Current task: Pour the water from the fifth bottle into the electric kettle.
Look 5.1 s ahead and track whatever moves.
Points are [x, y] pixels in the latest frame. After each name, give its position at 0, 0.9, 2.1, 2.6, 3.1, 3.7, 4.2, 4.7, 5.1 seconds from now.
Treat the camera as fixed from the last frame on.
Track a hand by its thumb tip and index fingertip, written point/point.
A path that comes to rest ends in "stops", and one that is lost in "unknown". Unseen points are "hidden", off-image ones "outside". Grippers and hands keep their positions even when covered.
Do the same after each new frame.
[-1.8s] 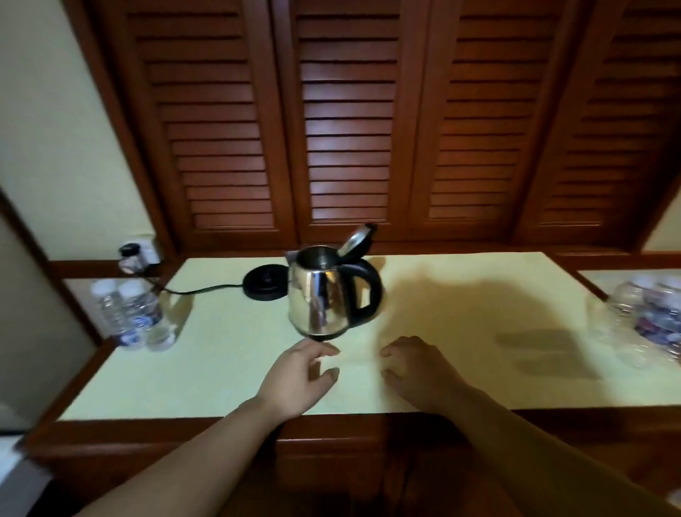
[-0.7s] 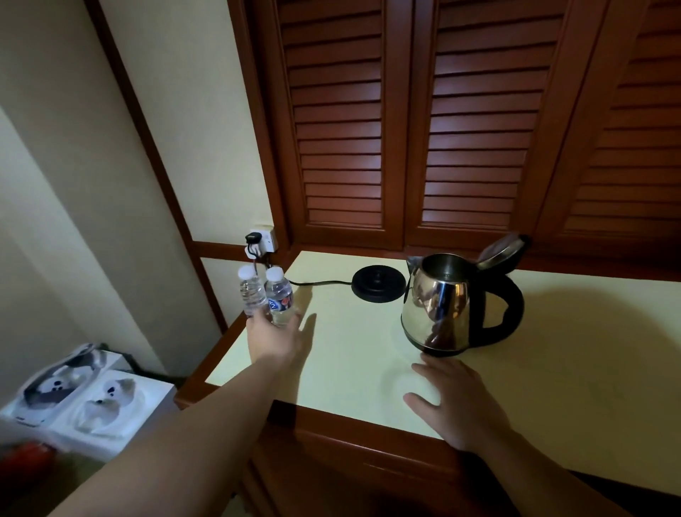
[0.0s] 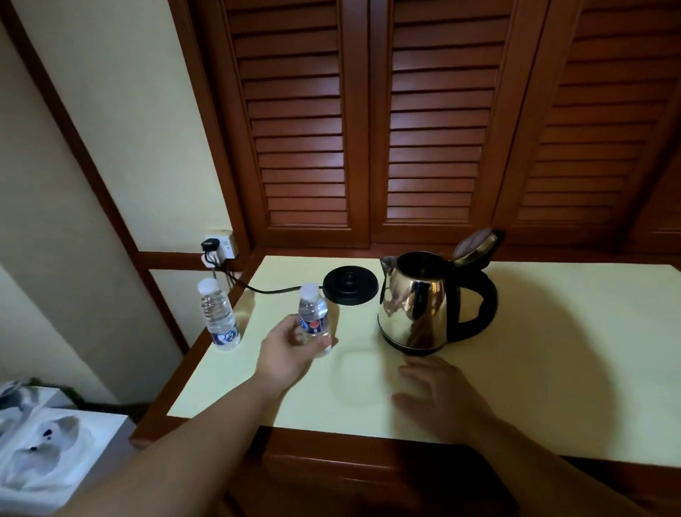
small clear plastic water bottle: [314, 321] [358, 351] [358, 351] [359, 346] [357, 313] [376, 259] [369, 257] [371, 249] [371, 246]
white bottle cap: [310, 291] [346, 322] hidden hidden hidden hidden hidden hidden hidden
left hand: [330, 344]/[317, 327] [365, 381]/[360, 352] [367, 381]/[360, 349] [370, 373]/[360, 353] [365, 339]/[358, 319] [375, 284]/[369, 264] [363, 278]/[365, 253] [363, 268]/[366, 238] [362, 260]/[364, 233]
right hand: [393, 396]/[399, 364] [340, 327]/[366, 321] [413, 349]/[415, 344] [427, 379]/[444, 367] [438, 370]/[455, 347] stops

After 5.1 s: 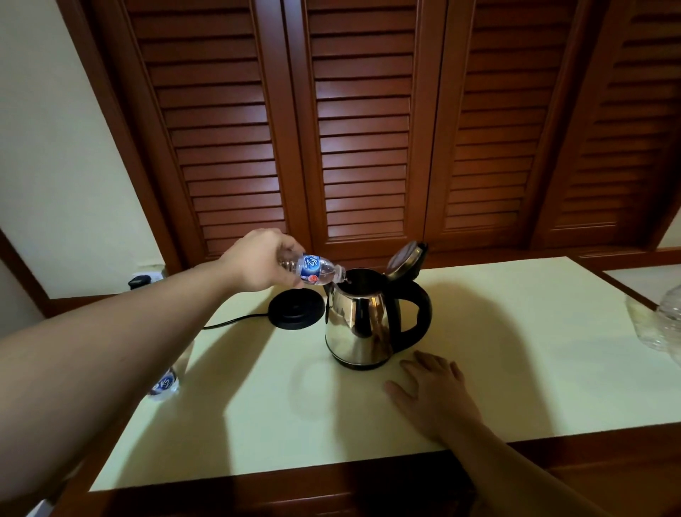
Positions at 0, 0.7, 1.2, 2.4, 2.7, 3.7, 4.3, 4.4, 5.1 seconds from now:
small clear plastic water bottle: [309, 269] [313, 265] [315, 263] [301, 333] [329, 353] [535, 358] [557, 358] [561, 360] outside
white bottle cap: hidden hidden hidden [380, 386] [384, 341] [591, 356] [619, 355] [626, 358] outside
left hand: [302, 284]/[302, 256] [303, 281]/[305, 251] [306, 275]/[316, 239] [317, 352]/[302, 331] [336, 374]/[332, 346] [509, 378]/[489, 345] [523, 376]/[515, 338] [527, 377]/[521, 341] [538, 392]/[502, 358]
right hand: [390, 381]/[400, 356] [390, 381]/[401, 358] [390, 381]/[401, 358] [382, 383]/[396, 390] [395, 338]/[391, 340] [542, 344]/[543, 361] [567, 344]/[565, 349] [573, 355]/[572, 354] outside

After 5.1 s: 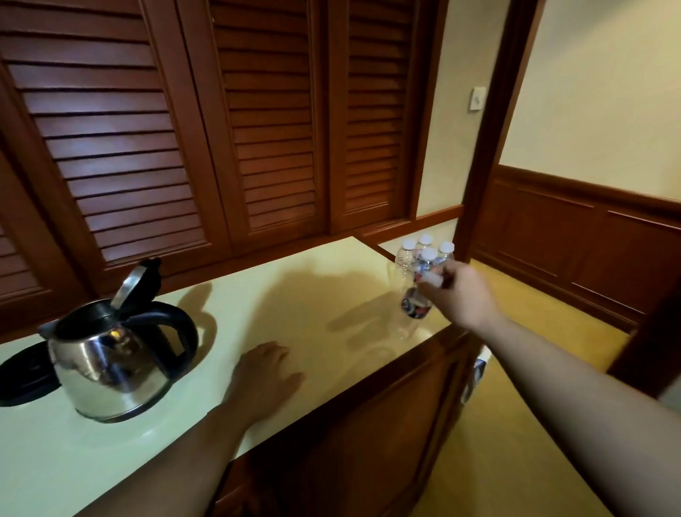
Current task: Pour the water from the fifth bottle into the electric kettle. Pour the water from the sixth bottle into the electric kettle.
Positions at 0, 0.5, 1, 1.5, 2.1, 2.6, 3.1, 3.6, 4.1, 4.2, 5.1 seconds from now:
small clear plastic water bottle: [417, 304] [465, 287] [466, 283] [457, 285] [444, 288] hidden hidden hidden hidden hidden hidden
small clear plastic water bottle: outside outside outside outside outside outside outside [8, 464] [81, 443] stops
white bottle cap: [432, 279] [474, 260] [471, 257] [462, 260] [448, 264] hidden hidden hidden hidden hidden hidden
left hand: [305, 370]/[287, 346] [298, 367]/[286, 340] [298, 368]/[287, 343] [298, 368]/[286, 344] [187, 436]/[185, 410] outside outside [46, 477]/[42, 459] [115, 453]/[105, 436] [112, 452]/[103, 437] [111, 457]/[100, 446]
right hand: [423, 284]/[430, 286] [469, 264]/[478, 258] [463, 266]/[473, 255] [439, 264]/[456, 249] [241, 413]/[241, 381] [44, 515]/[65, 456] [54, 507]/[70, 452] [59, 464]/[78, 425] [4, 431]/[77, 404] [12, 422]/[62, 406] [36, 412]/[41, 412]

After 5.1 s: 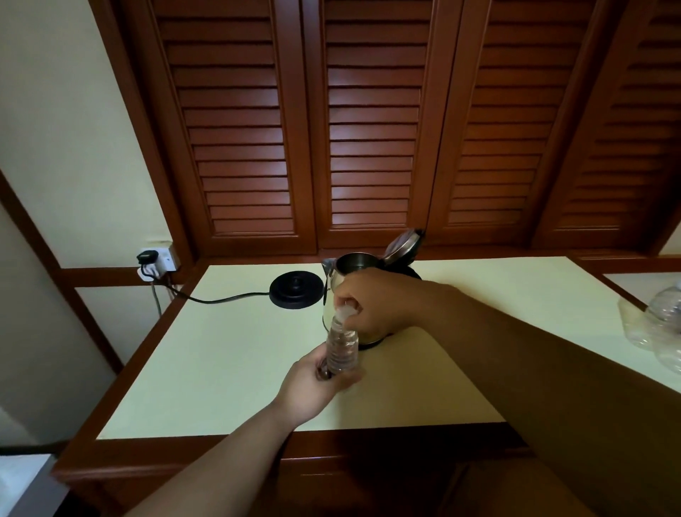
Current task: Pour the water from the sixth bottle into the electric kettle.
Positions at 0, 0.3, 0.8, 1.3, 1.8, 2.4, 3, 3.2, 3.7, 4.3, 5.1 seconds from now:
small clear plastic water bottle: [342, 350] [342, 351] [335, 349] [320, 316] [310, 264] [311, 259] [308, 250] [311, 250] [311, 248] [311, 245] [318, 243]
white bottle cap: [345, 312] [404, 336] hidden hidden hidden hidden hidden hidden hidden hidden hidden
left hand: [363, 372]/[352, 360] [364, 372]/[352, 359] [353, 368]/[335, 336] [334, 333]/[317, 303] [315, 288]/[309, 257] [305, 281]/[311, 248] [300, 273]/[301, 247] [305, 270]/[319, 239] [306, 265]/[317, 236] [303, 263]/[306, 231] [308, 259]/[311, 231]
right hand: [345, 318]/[346, 320] [399, 338]/[403, 333] [403, 360]/[410, 338] [408, 358]/[408, 345] stops

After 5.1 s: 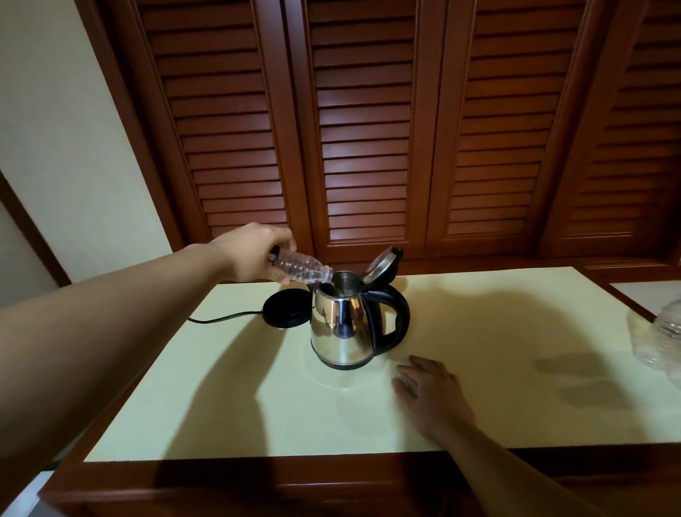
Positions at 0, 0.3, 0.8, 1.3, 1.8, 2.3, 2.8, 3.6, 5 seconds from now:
small clear plastic water bottle: [295, 265] [298, 264] [301, 256] [296, 269] [318, 331] [399, 357] [474, 371] [636, 387] outside
white bottle cap: hidden hidden hidden hidden hidden [447, 352] [535, 372] outside hidden
left hand: [288, 280]/[291, 252] [292, 279]/[293, 257] [294, 270]/[302, 243] [292, 286]/[287, 262] [319, 354]/[315, 315] [397, 379]/[399, 339] [477, 392]/[481, 348] [610, 415]/[581, 360] [560, 403]/[543, 374]
right hand: [396, 379]/[397, 363] [396, 379]/[397, 364] [400, 373]/[395, 367] [386, 389]/[391, 375] [392, 356]/[391, 352] [444, 363]/[442, 342] [530, 379]/[530, 368] outside outside

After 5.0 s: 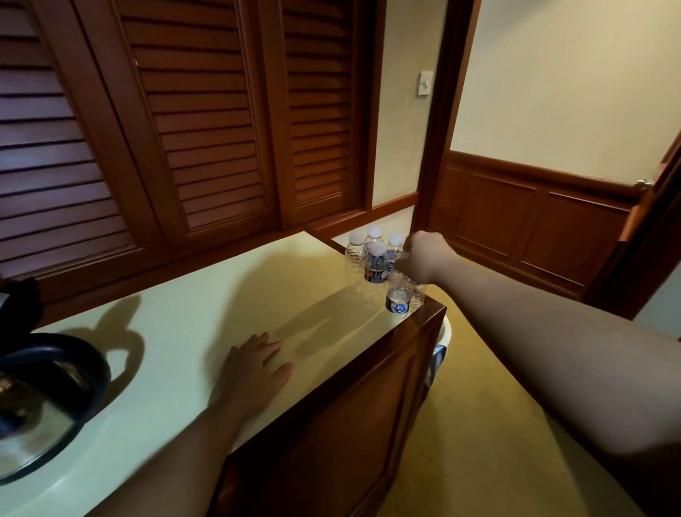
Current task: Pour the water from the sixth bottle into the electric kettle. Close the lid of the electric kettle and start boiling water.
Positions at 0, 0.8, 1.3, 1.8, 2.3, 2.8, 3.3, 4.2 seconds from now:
steel electric kettle with black handle and hinged lid: [16, 416] [16, 416] [16, 416] [16, 416] [16, 416] [16, 416] outside outside
left hand: [293, 363]/[282, 341] [225, 404]/[221, 365] outside outside outside outside outside outside
right hand: [399, 261]/[408, 257] [286, 336]/[285, 313] [75, 387]/[88, 333] outside outside outside [65, 372]/[56, 335] outside

